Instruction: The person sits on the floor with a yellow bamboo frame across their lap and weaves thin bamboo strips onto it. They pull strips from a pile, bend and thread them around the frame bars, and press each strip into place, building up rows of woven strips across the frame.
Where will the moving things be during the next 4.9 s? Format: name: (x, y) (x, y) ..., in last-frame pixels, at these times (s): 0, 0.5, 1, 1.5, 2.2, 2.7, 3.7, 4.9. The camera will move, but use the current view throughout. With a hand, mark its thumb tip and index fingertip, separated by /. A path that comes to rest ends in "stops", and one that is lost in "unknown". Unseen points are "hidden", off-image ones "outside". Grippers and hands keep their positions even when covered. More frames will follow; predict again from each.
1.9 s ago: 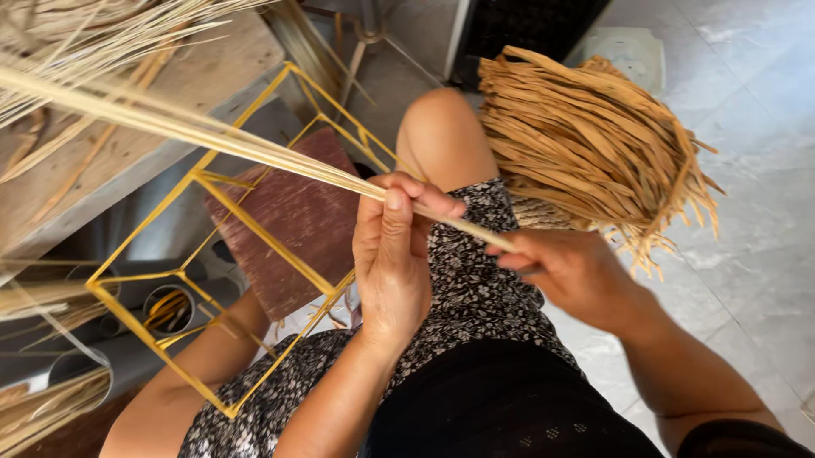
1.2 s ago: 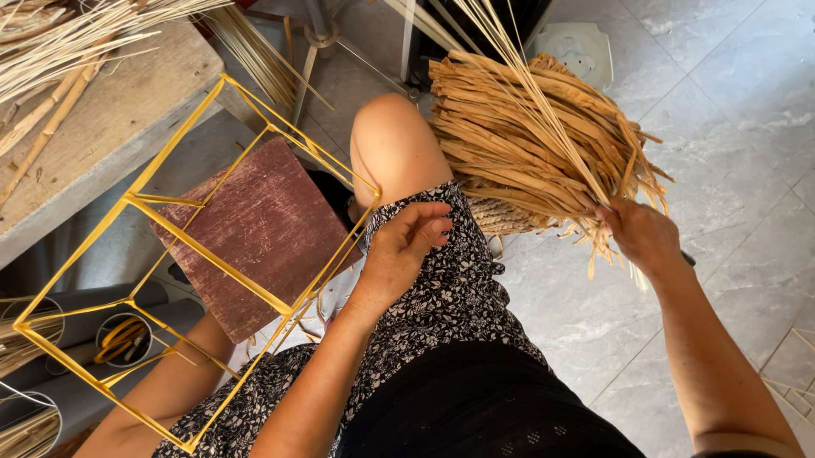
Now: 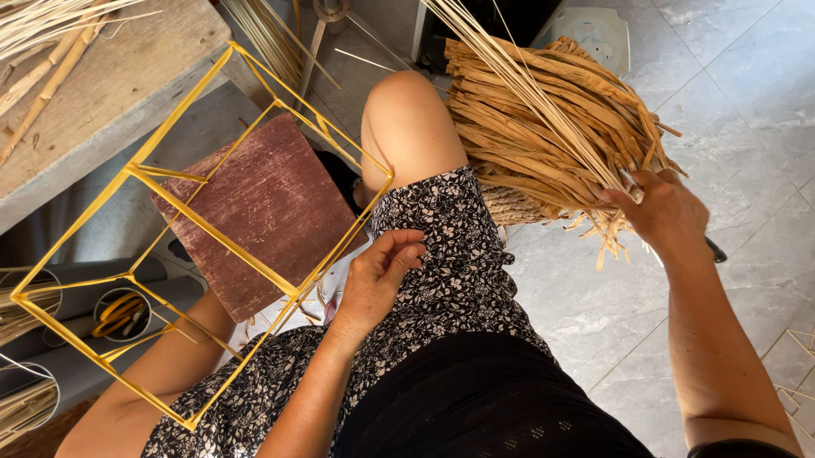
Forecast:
bunch of thin bamboo strips: (541, 102) (553, 48) stops
black-handled knife: (711, 248) (516, 181) (337, 205) (51, 329) (49, 343) hidden hidden hidden
left hand: (416, 251)/(420, 237) (459, 275)/(456, 245) (360, 249)/(357, 250) (79, 373)/(77, 377) (113, 321)/(112, 319) outside (206, 152)/(228, 143) outside
right hand: (605, 193)/(632, 180) (489, 179)/(461, 188) (313, 158)/(305, 178) (364, 77)/(354, 93) (367, 110)/(352, 115) (351, 135)/(336, 139) (339, 140)/(327, 146) (274, 144)/(264, 144)

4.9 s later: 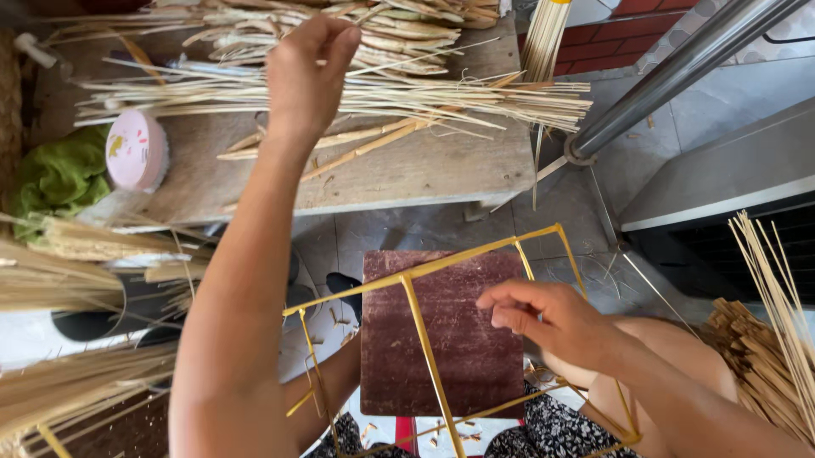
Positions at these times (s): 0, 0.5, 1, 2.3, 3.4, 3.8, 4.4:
tied bundle of dried stalks: (337, 15) hidden hidden (388, 420) (406, 449) (357, 448) (412, 456)
dried flat stalk: hidden hidden hidden hidden outside outside (487, 369)
right hand: (500, 318)/(485, 304) (502, 336)/(491, 321) (503, 317)/(493, 299) outside/(537, 434) outside outside outside

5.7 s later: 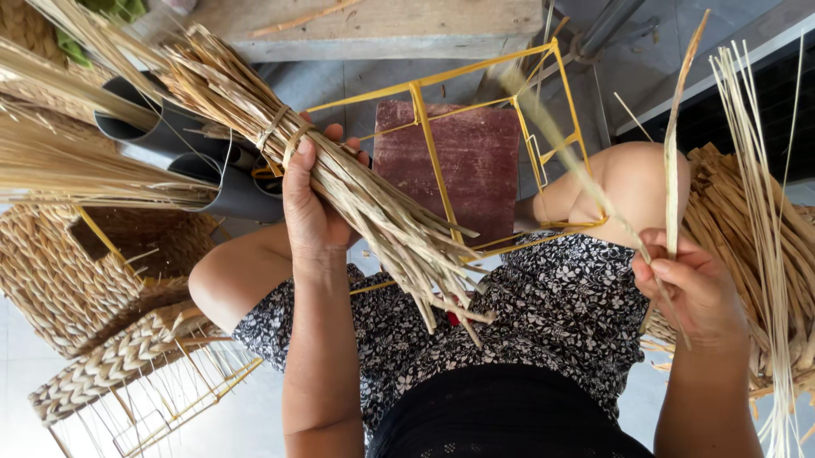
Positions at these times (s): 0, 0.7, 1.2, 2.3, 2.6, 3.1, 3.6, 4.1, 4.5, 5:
yellow box frame: (433, 165) (433, 165) (433, 165) (433, 165) (433, 165) (448, 152) (452, 148) (451, 144) (443, 147) (443, 150)
tied bundle of dried stalks: (325, 172) outside outside hidden hidden hidden hidden hidden hidden hidden
dried flat stalk: (671, 165) (644, 179) (506, 167) (472, 261) (524, 238) (555, 220) (458, 286) (412, 273) (410, 275) (371, 297)
dried flat stalk: (592, 191) (579, 186) (438, 231) hidden hidden hidden hidden hidden hidden hidden
left hand: (301, 141)/(303, 111) (460, 27)/(463, 28) (386, 177)/(402, 169) (383, 268)/(377, 250) (326, 285)/(310, 263) (348, 275)/(361, 260) (332, 266)/(330, 238) (333, 251)/(339, 246) (338, 264)/(336, 261) (344, 263)/(336, 257)
right hand: (657, 268)/(646, 246) (621, 265)/(612, 238) (552, 228)/(532, 216) (474, 270)/(456, 254) (522, 249)/(514, 229) (546, 231)/(539, 218) (456, 295)/(442, 300) (403, 277)/(395, 286) (408, 277)/(403, 292) (377, 333)/(377, 330)

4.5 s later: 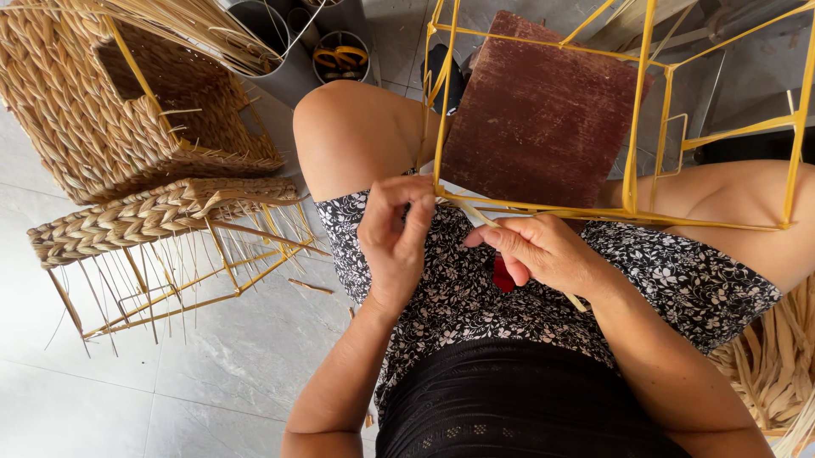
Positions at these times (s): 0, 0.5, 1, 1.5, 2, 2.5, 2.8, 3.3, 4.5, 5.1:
yellow box frame: (624, 92) (624, 95) (626, 94) (622, 95) (627, 92) (625, 94) (626, 92) (617, 90) (567, 108) (566, 107)
dried flat stalk: (497, 232) (446, 242) (520, 209) (474, 92) (469, 75) (458, 195) (465, 234) (560, 151) (384, 24) (382, 32)
left hand: (426, 194)/(423, 189) (433, 195)/(429, 185) (435, 198)/(432, 185) (440, 188)/(435, 178) (434, 197)/(439, 182) (433, 197)/(438, 182) (433, 201)/(443, 187) (437, 204)/(435, 203) (363, 198)/(363, 194) (364, 202)/(365, 198)
right hand: (487, 232)/(469, 245) (437, 282)/(430, 277) (515, 144)/(461, 203) (494, 221)/(472, 214) (447, 188)/(446, 150) (445, 210)/(440, 209) (469, 246)/(466, 268) (519, 183)/(501, 169) (812, 352)/outside outside

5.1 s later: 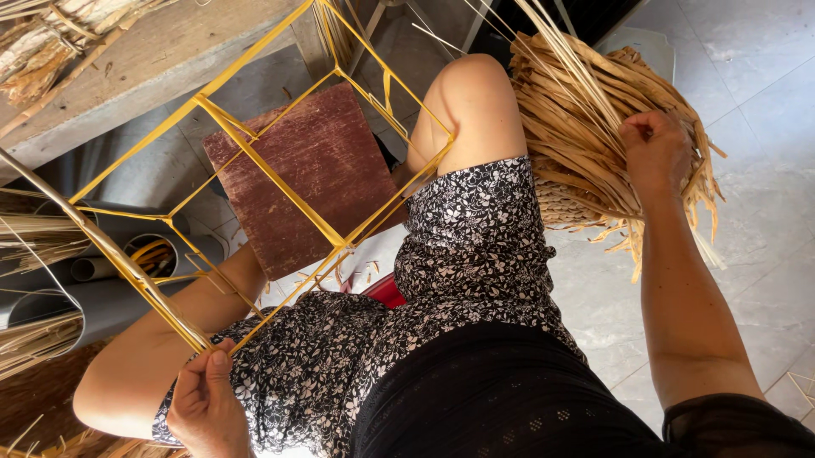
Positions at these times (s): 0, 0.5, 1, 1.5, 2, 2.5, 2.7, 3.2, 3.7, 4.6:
yellow box frame: (267, 172) (266, 171) (266, 171) (263, 169) (294, 172) (286, 172) (287, 175) (289, 176) (287, 177) (285, 170)
dried flat stalk: (102, 242) (103, 247) (107, 255) (109, 262) (172, 263) (174, 275) (178, 278) (185, 283) (177, 277) (246, 286)
single thin bamboo strip: (599, 83) (619, 69) (667, 73) (681, 112) (459, 192) (223, 278) (210, 301) (208, 305) (227, 313) (214, 309)
left hand: (218, 353)/(219, 348) (218, 353)/(220, 349) (219, 354)/(218, 351) (216, 354)/(212, 350) (234, 334)/(232, 332) (231, 330)/(226, 328) (231, 326)/(222, 328) (227, 322)/(215, 325) (227, 324)/(209, 295) (232, 324)/(245, 330)
right hand: (624, 127)/(628, 126) (644, 108)/(641, 101) (665, 73)/(664, 67) (733, 25)/(726, 32) unknown

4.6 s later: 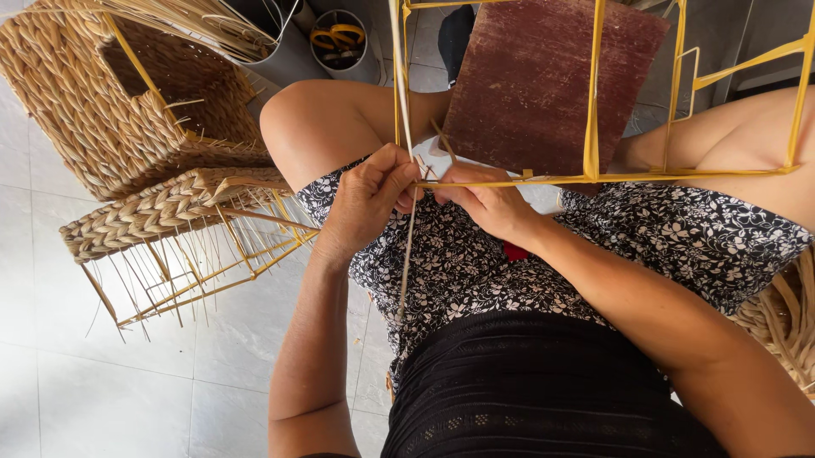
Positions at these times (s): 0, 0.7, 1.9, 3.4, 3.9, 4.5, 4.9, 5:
yellow box frame: (596, 70) (594, 68) (596, 69) (602, 59) (573, 67) (573, 65) (589, 50) (589, 45)
dried flat stalk: (442, 142) (461, 82) (447, 96) (500, 168) (464, 67) (453, 72) (441, 52) (416, 51)
single thin bamboo strip: (409, 140) (409, 140) (407, 135) (441, 102) (442, 58) (450, 42) outside (378, 44)
left hand: (413, 166)/(414, 178) (425, 165)/(413, 173) (430, 168)/(417, 179) (434, 171)/(434, 171) (428, 182)/(426, 188) (424, 182)/(422, 188) (427, 161)/(426, 168) (419, 161)/(420, 165)
right hand: (438, 191)/(439, 197) (469, 179)/(440, 186) (474, 180)/(441, 198) (498, 116)/(463, 132) (639, 167)/(638, 169) (641, 151)/(633, 161) (659, 134)/(660, 146) (658, 137)/(662, 145)

